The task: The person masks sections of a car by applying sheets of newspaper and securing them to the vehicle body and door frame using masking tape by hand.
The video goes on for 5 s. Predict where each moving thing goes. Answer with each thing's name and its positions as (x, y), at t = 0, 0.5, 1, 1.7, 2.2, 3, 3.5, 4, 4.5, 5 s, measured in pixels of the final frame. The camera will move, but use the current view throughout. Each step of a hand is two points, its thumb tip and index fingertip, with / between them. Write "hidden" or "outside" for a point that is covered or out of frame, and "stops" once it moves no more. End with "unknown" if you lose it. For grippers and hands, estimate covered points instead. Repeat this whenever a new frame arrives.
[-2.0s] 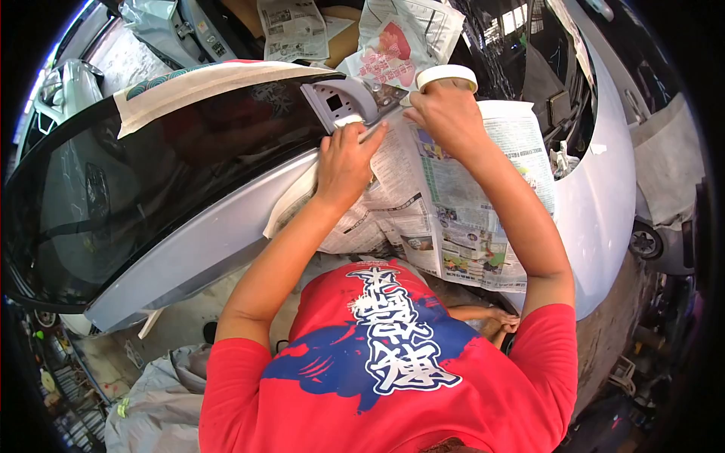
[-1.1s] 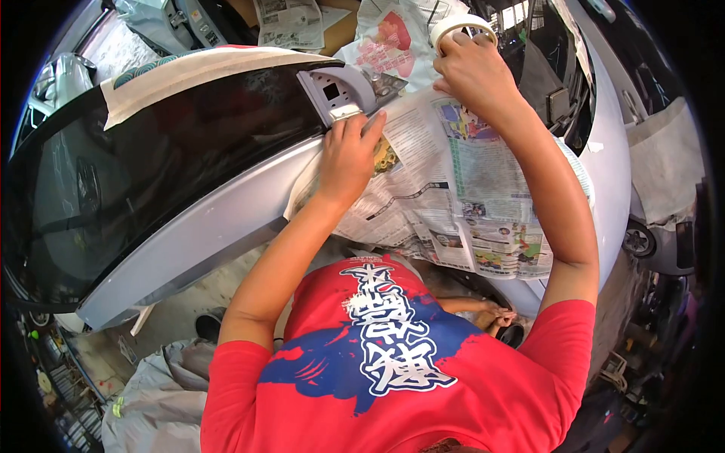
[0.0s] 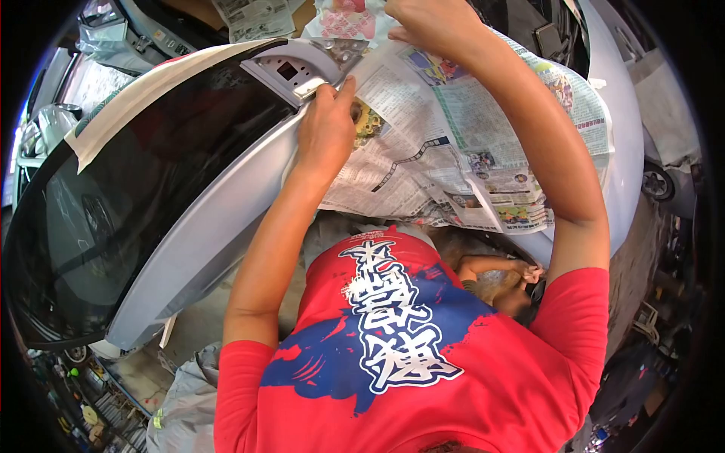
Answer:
masking tape roll: outside outside outside outside outside outside outside (553, 40) outside outside
newspaper sheet with sunflower picture: (453, 142) (449, 140) (447, 141) (446, 137) (445, 137) (442, 136) (440, 132) (459, 133) (451, 121) (431, 121)
left hand: (345, 111)/(350, 84) (341, 107)/(351, 80) (343, 104)/(351, 79) (355, 113)/(342, 86) (380, 118)/(366, 81) (389, 104)/(374, 72) (389, 105)/(375, 68) (390, 112)/(379, 71) (396, 105)/(382, 61) (415, 91)/(395, 49)
right hand: (397, 31)/(403, 13) (397, 32)/(404, 13) (395, 32)/(404, 13) (398, 28)/(404, 11) (397, 25)/(405, 12) (394, 30)/(403, 13) outside (500, 22)/(524, 64) outside (540, 1)/outside

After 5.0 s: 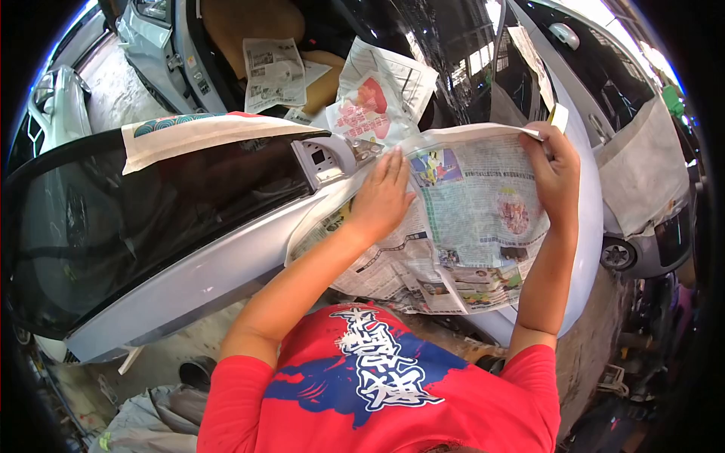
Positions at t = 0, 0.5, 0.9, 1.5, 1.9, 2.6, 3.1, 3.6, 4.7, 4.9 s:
masking tape roll: (557, 119) (503, 148) (507, 92) (515, 75) (492, 78) (550, 124) hidden hidden hidden hidden
left hand: (413, 196)/(406, 159) (419, 189)/(408, 155) (406, 172)/(404, 153) (412, 161)/(405, 137) (414, 163)/(408, 131) (411, 215)/(411, 181) (289, 259)/(274, 237) (304, 254)/(293, 232) (293, 245)/(295, 230) (290, 246)/(292, 228)
right hand: (524, 140)/(526, 135) (466, 190)/(463, 177) (476, 120)/(477, 114) (487, 91)/(486, 92) (469, 84)/(472, 90) (512, 104)/(519, 100) (374, 222)/(377, 189) (360, 206)/(368, 170) (350, 210)/(351, 183) (345, 221)/(345, 187)

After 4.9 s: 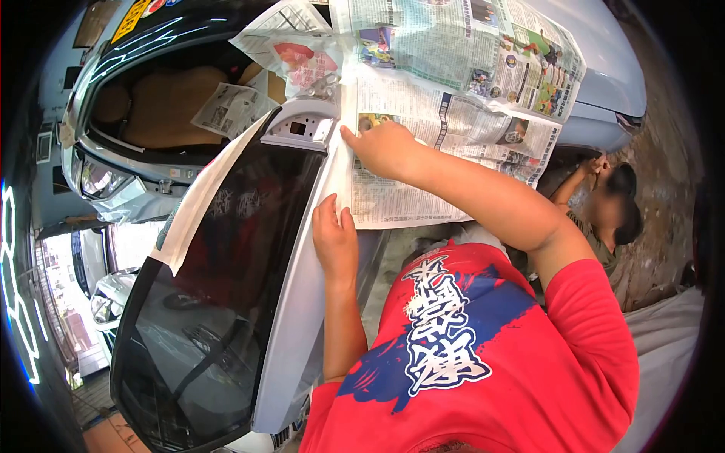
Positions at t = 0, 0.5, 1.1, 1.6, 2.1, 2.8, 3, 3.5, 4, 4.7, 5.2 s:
masking tape roll: hidden hidden (436, 249) (434, 190) (435, 219) (439, 214) (436, 203) (501, 149) (589, 132) (586, 178) (577, 181)
left hand: (344, 210)/(334, 196) (341, 224)/(331, 208) (342, 211)/(346, 183) (406, 219)/(401, 201) (407, 239)/(404, 234) (402, 239)/(393, 230) (412, 239)/(407, 235) (469, 169)/(470, 166) (539, 102)/(536, 76) (554, 57)/(548, 38) (550, 52)/(545, 34)
right hand: (370, 151)/(344, 128) (367, 185)/(340, 158) (424, 230)/(417, 216) (439, 223)/(431, 185) (425, 254)/(421, 230) (431, 245)/(429, 225) (431, 236)/(424, 205) (483, 183)/(485, 136) (565, 135)/(566, 128) (566, 161)/(581, 158) (569, 169)/(577, 167)

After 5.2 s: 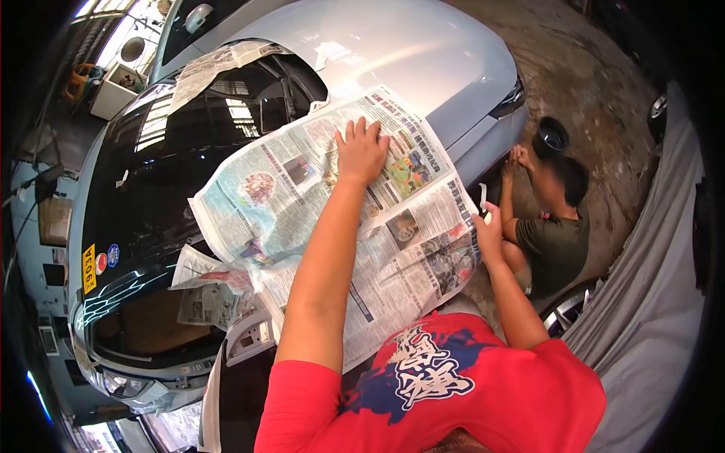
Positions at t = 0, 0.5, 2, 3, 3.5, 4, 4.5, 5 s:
masking tape roll: (488, 217) (499, 198) (474, 195) (401, 100) (420, 95) (439, 91) (457, 87) (423, 308)
newspaper sheet with sunflower picture: (357, 232) (362, 224) (349, 227) (333, 203) (313, 224) (319, 216) (329, 205) (314, 230)
left hand: (386, 139)/(374, 122) (384, 128)/(378, 121) (383, 138)/(383, 133) (369, 148)/(366, 144) (376, 145)/(368, 143) (373, 150)/(371, 142) (369, 150)/(374, 133) (398, 337)/(394, 324)
right hand: (474, 215)/(482, 204) (474, 210)/(483, 187) (446, 209)/(461, 187) (382, 136)/(388, 128) (381, 143)/(384, 123) (387, 129)/(394, 100) (439, 104)/(431, 92) (428, 328)/(419, 303)

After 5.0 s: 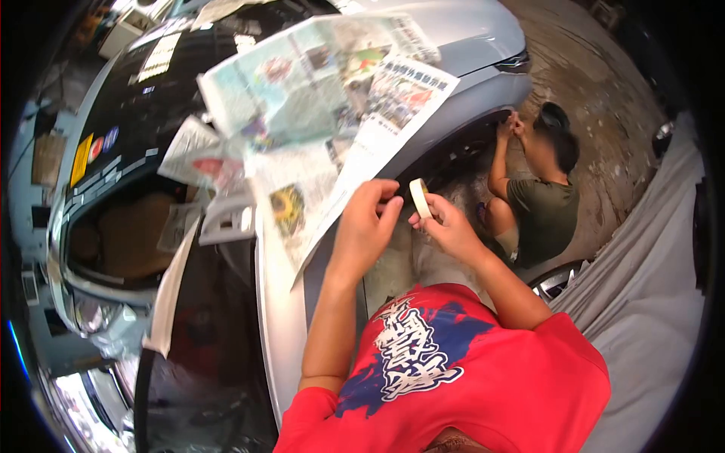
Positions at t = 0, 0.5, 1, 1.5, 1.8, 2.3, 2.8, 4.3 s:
masking tape roll: (420, 199) (397, 271) (395, 302) (395, 303) (400, 288) (419, 182) (454, 25) (492, 25)
left hand: (398, 200)/(394, 186) (381, 286)/(376, 276) (376, 315)/(375, 312) (374, 325)/(373, 323) (382, 328)/(379, 330) (373, 257)/(336, 232) (385, 227)/(375, 200) (384, 265)/(376, 246)
right hand: (424, 221)/(416, 196) (403, 300)/(394, 287) (404, 328)/(395, 324) (406, 326)/(397, 318) (405, 304)/(401, 292) (411, 226)/(414, 217) (427, 34)/(436, 34) (468, 37)/(477, 29)

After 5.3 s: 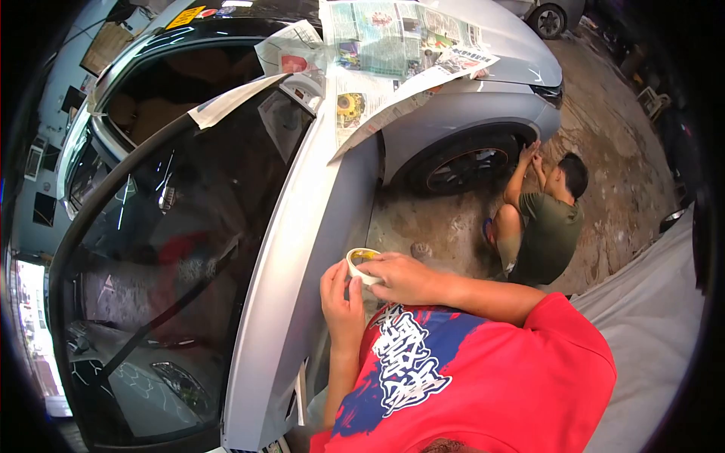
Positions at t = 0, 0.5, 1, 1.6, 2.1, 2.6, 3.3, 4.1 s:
masking tape roll: (365, 265) (372, 253) (375, 245) (372, 228) (362, 218) (297, 336) (123, 372) (53, 372)
silver car door with tinted window: (244, 289) (244, 289) (244, 289) (244, 289) (244, 289) (244, 289) (199, 408) (204, 271)
left hand: (357, 279)/(347, 261) (362, 277)/(356, 269) (364, 265)/(360, 263) (361, 249)/(360, 252) (374, 260)/(375, 263) (379, 355)/(380, 358) (348, 402)/(350, 403) (323, 402)/(329, 403)
right hand: (374, 285)/(358, 267) (373, 282)/(359, 256) (374, 273)/(364, 247) (375, 255)/(361, 234) (378, 232)/(357, 215) (319, 323)/(306, 338) unknown

